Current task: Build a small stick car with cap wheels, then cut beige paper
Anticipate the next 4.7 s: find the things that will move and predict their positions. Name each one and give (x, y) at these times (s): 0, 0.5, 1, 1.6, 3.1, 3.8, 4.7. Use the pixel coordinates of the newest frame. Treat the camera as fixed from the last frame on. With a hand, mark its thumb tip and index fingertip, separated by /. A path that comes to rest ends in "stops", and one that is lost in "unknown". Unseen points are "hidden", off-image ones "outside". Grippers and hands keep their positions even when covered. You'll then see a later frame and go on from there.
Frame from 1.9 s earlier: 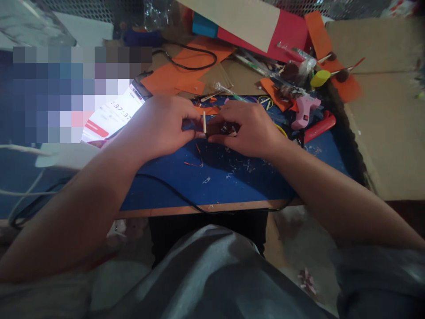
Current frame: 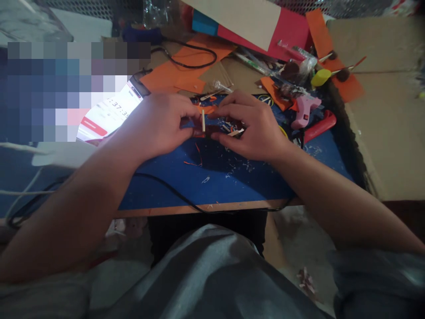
left hand: (197, 132)/(203, 133) (199, 131)/(203, 135) (199, 132)/(201, 134) (195, 129)/(199, 134) (204, 136)/(198, 137) (204, 138)/(200, 136) (208, 140)/(214, 122)
right hand: (212, 137)/(207, 123) (205, 136)/(208, 131) (204, 139)/(208, 131) (203, 138)/(206, 132) (206, 140)/(208, 131) (214, 140)/(208, 127) (223, 137)/(208, 134)

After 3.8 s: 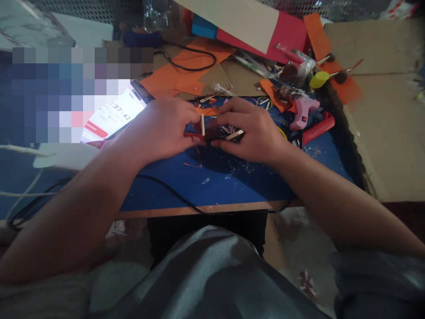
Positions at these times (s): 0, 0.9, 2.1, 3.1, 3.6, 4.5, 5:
left hand: (204, 139)/(200, 137) (208, 141)/(214, 124) (210, 141)/(220, 119) (211, 138)/(224, 113) (207, 139)/(225, 114) (202, 136)/(219, 113) (197, 134)/(215, 116)
right hand: (214, 141)/(208, 129) (222, 139)/(207, 135) (220, 140)/(210, 131) (221, 143)/(209, 132) (215, 139)/(208, 128) (209, 141)/(207, 132) (209, 145)/(208, 132)

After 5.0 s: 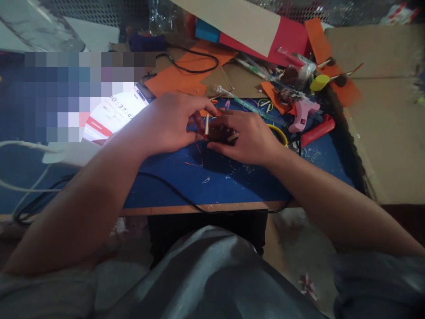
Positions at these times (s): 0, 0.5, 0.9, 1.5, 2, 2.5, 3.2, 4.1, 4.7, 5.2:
left hand: (199, 134)/(217, 117) (200, 132)/(218, 120) (200, 132)/(218, 119) (202, 132)/(219, 119) (203, 131)/(219, 121) (201, 131)/(219, 120) (204, 136)/(217, 100) (203, 143)/(216, 101) (209, 141)/(213, 89) (157, 91)/(192, 67)

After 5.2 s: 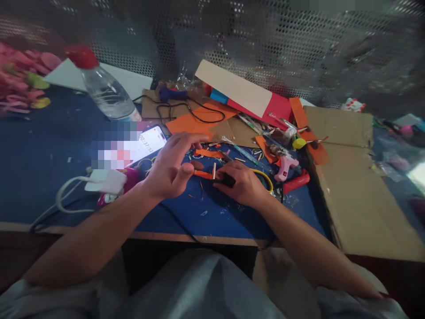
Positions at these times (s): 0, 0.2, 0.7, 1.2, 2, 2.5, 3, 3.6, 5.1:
small stick car with cap wheels: (213, 175) (215, 175) (213, 175) (213, 172) (256, 145) (309, 149) (302, 148) (308, 151) (304, 158)
scissors with red and yellow handles: (264, 178) (264, 178) (264, 178) (264, 178) (264, 178) (264, 178) (264, 178) (264, 178) (244, 174)
left hand: (193, 172)/(211, 141) (199, 171)/(211, 142) (202, 170)/(209, 139) (177, 178)/(194, 133) (203, 192)/(209, 172) (207, 198)/(213, 179) (209, 197)/(215, 178) (210, 193)/(214, 173) (216, 199)/(202, 196)
right hand: (215, 183)/(218, 179) (217, 183)/(220, 179) (215, 179)/(219, 174) (217, 178)/(221, 172) (257, 153)/(261, 146) (312, 157)/(316, 153) (297, 157)/(302, 152) (304, 164)/(320, 146) (251, 185)/(247, 175)

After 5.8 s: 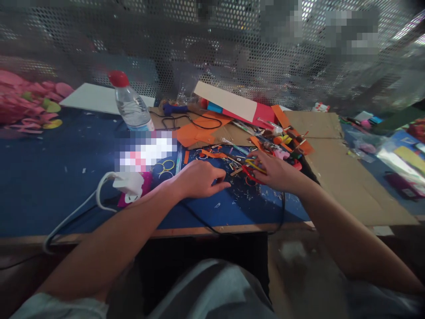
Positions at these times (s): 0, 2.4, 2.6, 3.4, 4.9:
scissors with red and yellow handles: (247, 165) (247, 90) (259, 83) (279, 132) (299, 132)
beige paper sheet: (226, 101) (216, 90) (216, 81) (229, 155) (234, 148)
right hand: (255, 172)/(247, 158) (234, 95)/(244, 89) (241, 92)/(255, 83) (252, 147)/(263, 135) (278, 130)/(269, 134)

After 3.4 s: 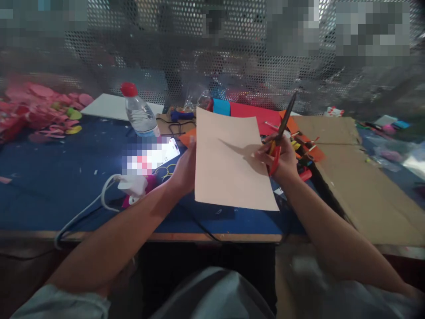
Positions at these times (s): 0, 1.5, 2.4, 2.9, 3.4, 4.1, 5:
scissors with red and yellow handles: (280, 138) (294, 138) (262, 155) hidden hidden (253, 159) (262, 153)
beige paper sheet: (232, 160) (235, 153) (223, 174) (249, 149) (244, 170) (231, 179) (235, 182)
right hand: (255, 153)/(268, 141) (283, 136)/(274, 139) (249, 173)/(254, 157) unknown

